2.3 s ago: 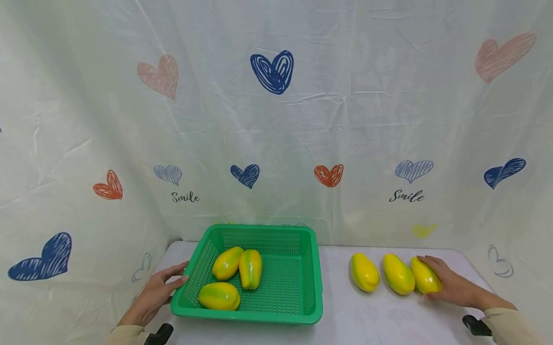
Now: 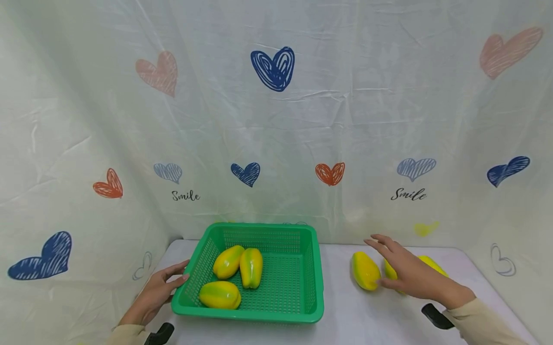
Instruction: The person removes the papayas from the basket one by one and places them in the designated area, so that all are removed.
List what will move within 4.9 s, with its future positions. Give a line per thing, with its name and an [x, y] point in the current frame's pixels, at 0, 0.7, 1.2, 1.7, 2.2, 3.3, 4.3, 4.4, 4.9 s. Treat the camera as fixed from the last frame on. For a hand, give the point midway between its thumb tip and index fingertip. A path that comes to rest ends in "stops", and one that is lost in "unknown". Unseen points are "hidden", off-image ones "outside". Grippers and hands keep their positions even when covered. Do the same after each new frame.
yellow papaya: [251, 267] [251, 267] [251, 267] [251, 267] [251, 267] [249, 272] [274, 264] [279, 264] [306, 268]
right hand: [370, 264] [316, 267] [282, 267] [260, 267] [250, 270] [243, 279] [267, 269] [272, 271] [301, 278]

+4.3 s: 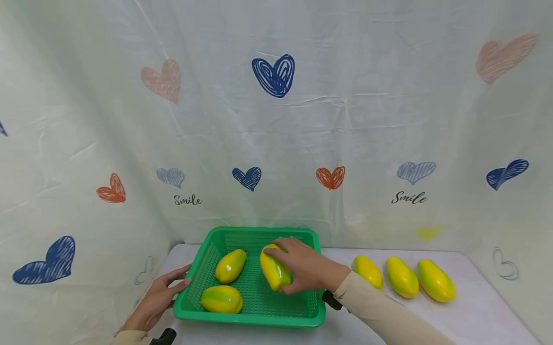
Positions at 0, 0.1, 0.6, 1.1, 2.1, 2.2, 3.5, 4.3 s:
yellow papaya: [276, 267] [280, 267] [307, 272] [337, 283] [374, 321] stops
right hand: [268, 273] [274, 274] [302, 281] [333, 292] [369, 333] [369, 334] [372, 336] [372, 328]

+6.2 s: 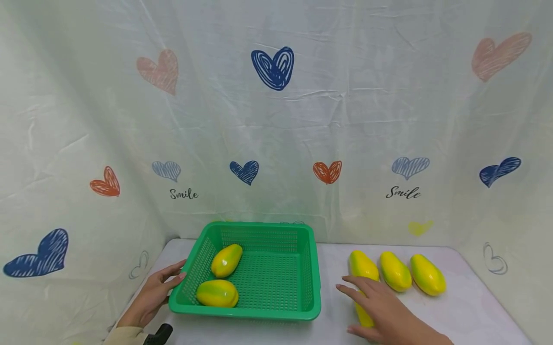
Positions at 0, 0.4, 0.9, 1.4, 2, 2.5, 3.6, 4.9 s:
yellow papaya: [218, 293] [218, 293] [218, 293] [218, 293] [217, 294] [224, 297] [258, 291] [316, 269]
right hand: [339, 312] [306, 301] [262, 286] [234, 291] [216, 300] [223, 304] [253, 296] [309, 273]

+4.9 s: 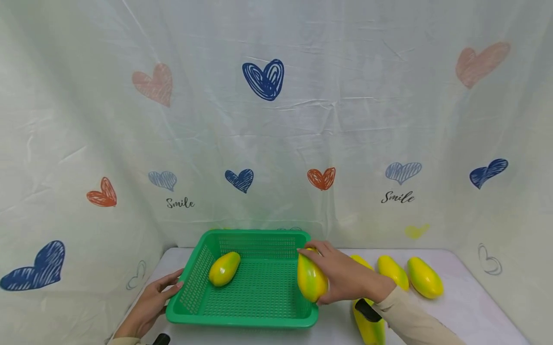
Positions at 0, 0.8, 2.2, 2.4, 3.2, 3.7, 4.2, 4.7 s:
yellow papaya: [312, 275] [386, 295] [410, 326] [410, 328] [409, 331] [408, 327] [404, 321] [399, 317]
right hand: [304, 279] [378, 302] [398, 332] [398, 334] [397, 336] [399, 338] [399, 328] [399, 326]

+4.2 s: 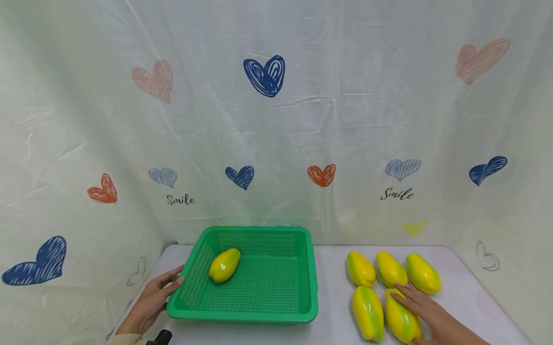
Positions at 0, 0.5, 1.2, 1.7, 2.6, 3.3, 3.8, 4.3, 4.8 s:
yellow papaya: [403, 316] [398, 313] [396, 304] stops
right hand: [397, 324] [398, 321] [388, 306] [368, 291] [306, 275] [265, 274] [245, 272] [230, 270] [219, 268]

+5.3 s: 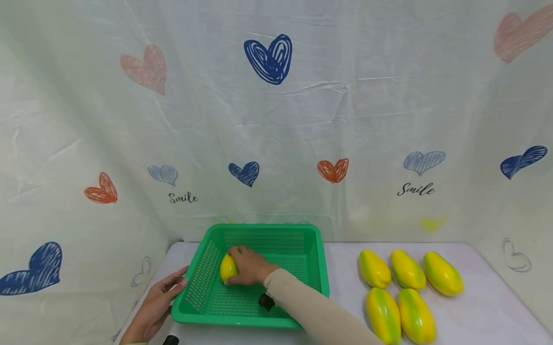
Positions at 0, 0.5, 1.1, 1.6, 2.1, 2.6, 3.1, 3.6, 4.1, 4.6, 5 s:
yellow papaya: [231, 267] [233, 276] [244, 286] [261, 282] [285, 272] [305, 273] [332, 276] [363, 282] [395, 284] [429, 288] [447, 294]
right hand: [221, 272] [224, 282] [237, 293] [250, 288] [275, 279] [293, 281] [322, 282] [352, 289] [383, 291] [415, 294] [434, 300]

